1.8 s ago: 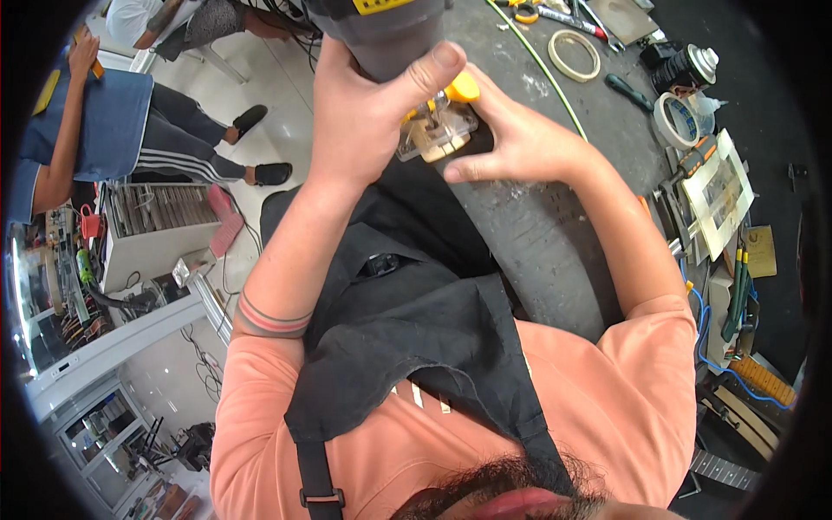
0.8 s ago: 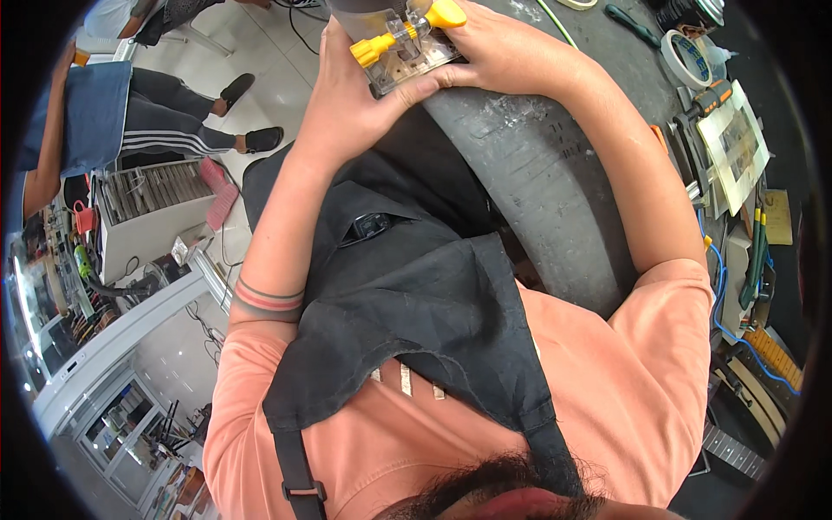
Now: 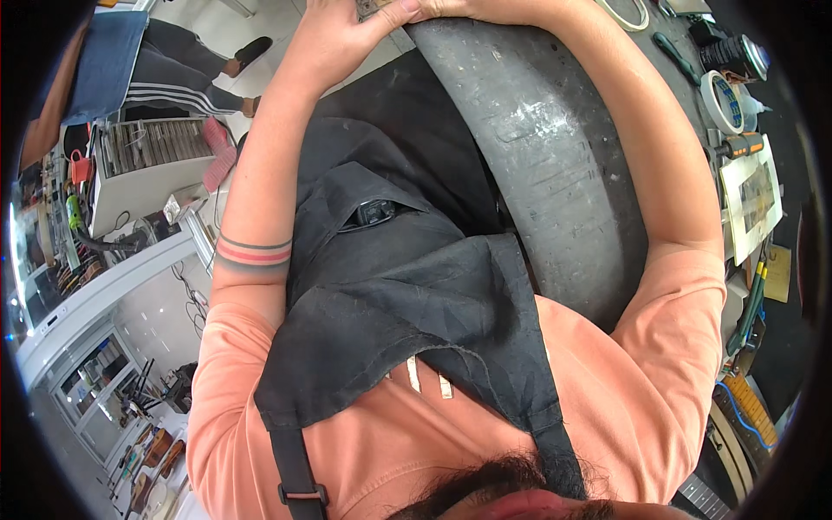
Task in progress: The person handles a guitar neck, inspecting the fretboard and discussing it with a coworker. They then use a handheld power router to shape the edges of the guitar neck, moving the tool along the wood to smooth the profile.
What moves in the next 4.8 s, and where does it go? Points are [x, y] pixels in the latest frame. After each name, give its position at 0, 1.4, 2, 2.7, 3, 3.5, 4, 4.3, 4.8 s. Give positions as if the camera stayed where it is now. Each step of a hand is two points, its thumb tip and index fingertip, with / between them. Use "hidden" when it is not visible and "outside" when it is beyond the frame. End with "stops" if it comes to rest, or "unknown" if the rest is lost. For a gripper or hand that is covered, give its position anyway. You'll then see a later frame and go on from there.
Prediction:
gray and yellow trim router: [377, 5] outside outside outside [396, 2] outside outside outside outside
left hand: [414, 7]/outside [438, 1]/outside [438, 4]/outside outside outside outside outside outside outside
right hand: [413, 13]/outside [425, 8]/outside [424, 11]/outside outside [437, 9]/outside [430, 7]/outside stops

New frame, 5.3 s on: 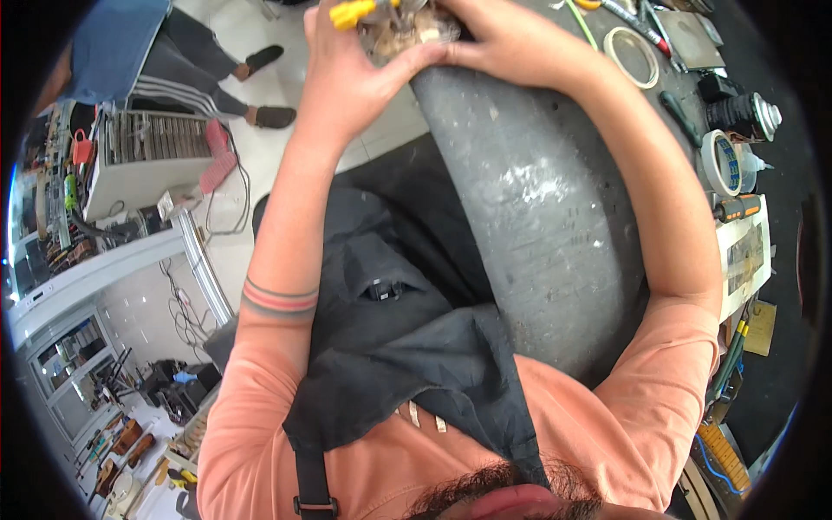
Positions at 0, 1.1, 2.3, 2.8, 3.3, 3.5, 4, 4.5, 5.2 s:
gray and yellow trim router: [397, 18] outside outside outside [372, 6] [391, 6] outside outside [398, 20]
left hand: [434, 57]/outside outside outside outside [432, 43]/outside [415, 45]/outside [440, 55]/outside [419, 47]/outside [411, 57]/outside
right hand: [432, 49]/outside [423, 57]/outside [443, 25]/outside [422, 39]/outside [411, 31]/[461, 27] [439, 12]/outside outside outside [435, 49]/outside

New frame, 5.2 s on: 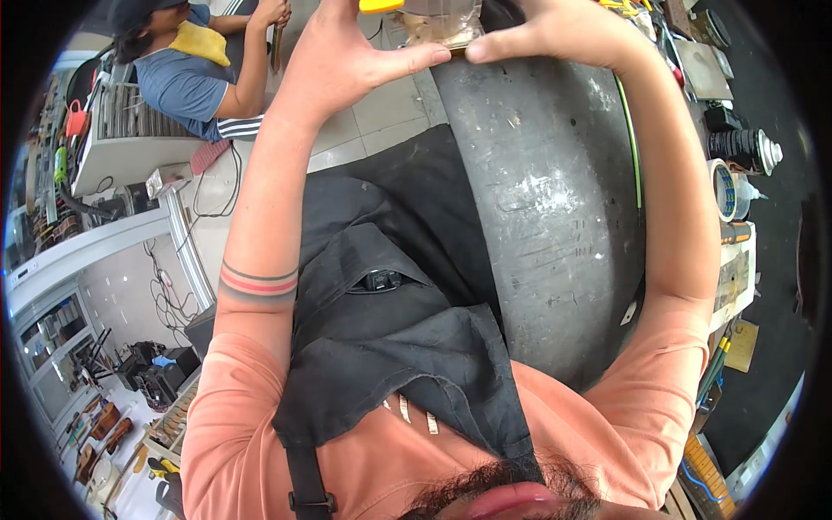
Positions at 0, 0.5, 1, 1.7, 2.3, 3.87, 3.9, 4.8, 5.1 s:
gray and yellow trim router: [435, 16] [426, 12] outside outside outside outside outside outside outside
left hand: [441, 55]/outside [428, 49]/outside [418, 44]/outside [449, 42]/outside [445, 54]/outside [159, 6]/outside [155, 11]/outside [112, 42]/outside unknown
right hand: [472, 52]/outside [465, 56]/outside [462, 57]/outside [465, 62]/outside [454, 64]/outside [458, 60]/outside [460, 59]/outside [288, 124]/outside [372, 48]/outside

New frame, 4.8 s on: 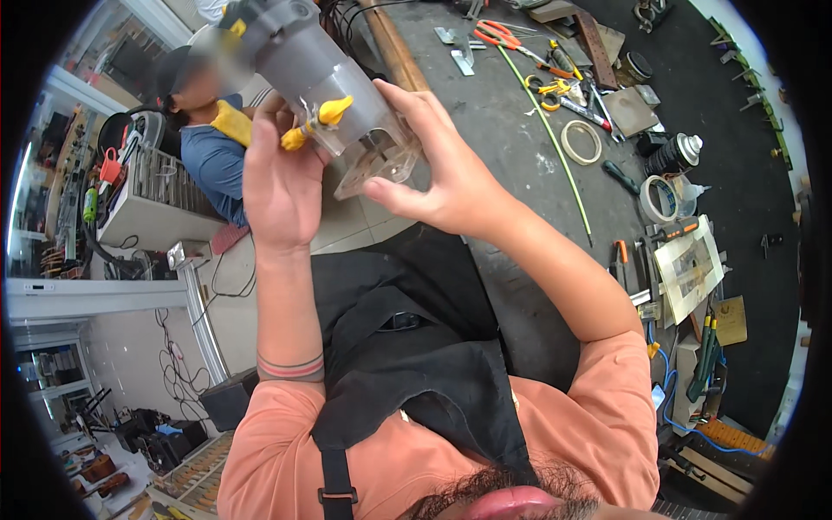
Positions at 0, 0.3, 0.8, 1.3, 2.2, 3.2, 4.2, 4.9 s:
gray and yellow trim router: [316, 84] [339, 62] [420, 88] [430, 105] [386, 77] [371, 74] [385, 85] [416, 91]
left hand: [259, 115]/[299, 78] [296, 58]/[352, 29] [416, 54]/[411, 34] [427, 61]/[421, 42] [431, 159]/[391, 96] [417, 144]/[404, 112] [433, 157]/[413, 122] [447, 162]/[422, 113]
right hand: [366, 196]/[382, 85] [405, 156]/[412, 69] [438, 160]/[448, 79] [443, 158]/[445, 97] [434, 161]/[438, 98] [427, 158]/[425, 105] [442, 160]/[439, 100] [448, 159]/[445, 98]

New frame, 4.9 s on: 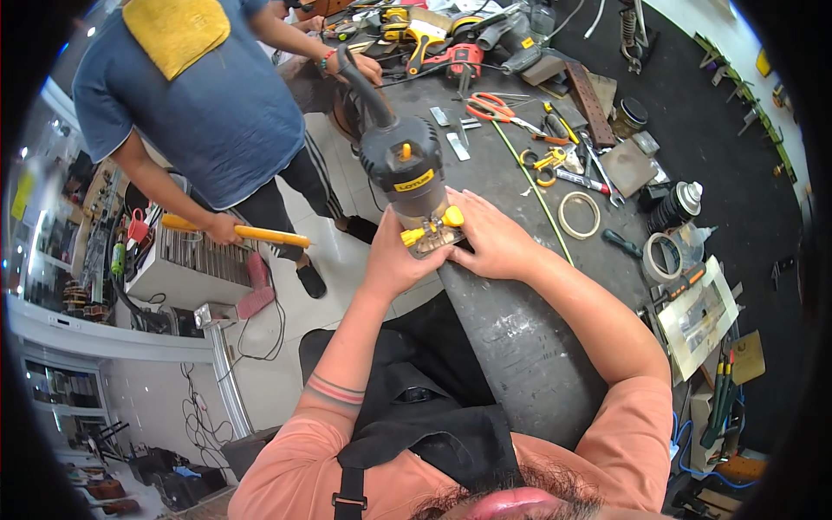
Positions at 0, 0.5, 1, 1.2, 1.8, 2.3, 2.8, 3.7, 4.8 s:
gray and yellow trim router: [413, 185] [424, 174] [416, 176] [417, 174] [395, 175] [390, 173] [391, 177] [392, 177] [336, 169]
left hand: [447, 252]/[421, 205] [449, 250]/[421, 195] [451, 251]/[421, 195] [449, 248]/[420, 195] [444, 247]/[419, 206] [444, 249]/[420, 209] [444, 249]/[422, 208] [444, 250]/[424, 211] [303, 189]/[350, 129]
right hand: [449, 250]/[441, 190] [453, 250]/[444, 192] [471, 138]/[468, 123] [457, 124]/[470, 119] [459, 145]/[465, 132] [458, 146]/[463, 132] [458, 146]/[463, 134] [454, 142]/[464, 119] [448, 135]/[463, 104]

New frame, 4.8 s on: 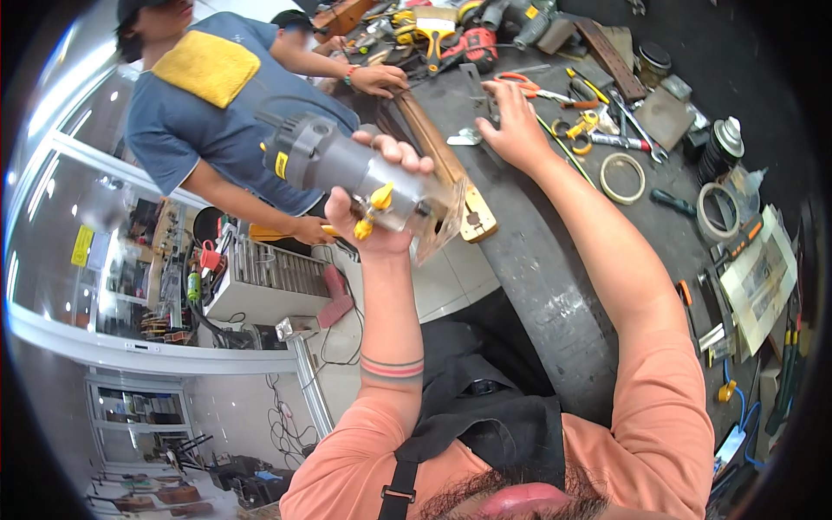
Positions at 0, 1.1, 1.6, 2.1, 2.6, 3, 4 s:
gray and yellow trim router: [361, 175] [307, 263] [336, 256] [337, 271] [342, 264] [342, 264] [434, 162]
metal router edge guide: [473, 126] [399, 179] [384, 203] [358, 216] [378, 213] [388, 199] [555, 155]
left hand: [334, 198]/[368, 137] [294, 256]/[312, 227] [295, 276]/[321, 220] [304, 278]/[322, 230] [302, 299]/[335, 223] [300, 302]/[336, 222] [452, 165]/[450, 142]
right hand: [480, 121]/[487, 88] [404, 121]/[400, 139] [374, 132]/[380, 153] [362, 168]/[373, 172] [375, 170]/[388, 164] [381, 169]/[385, 172] [468, 73]/[466, 50]

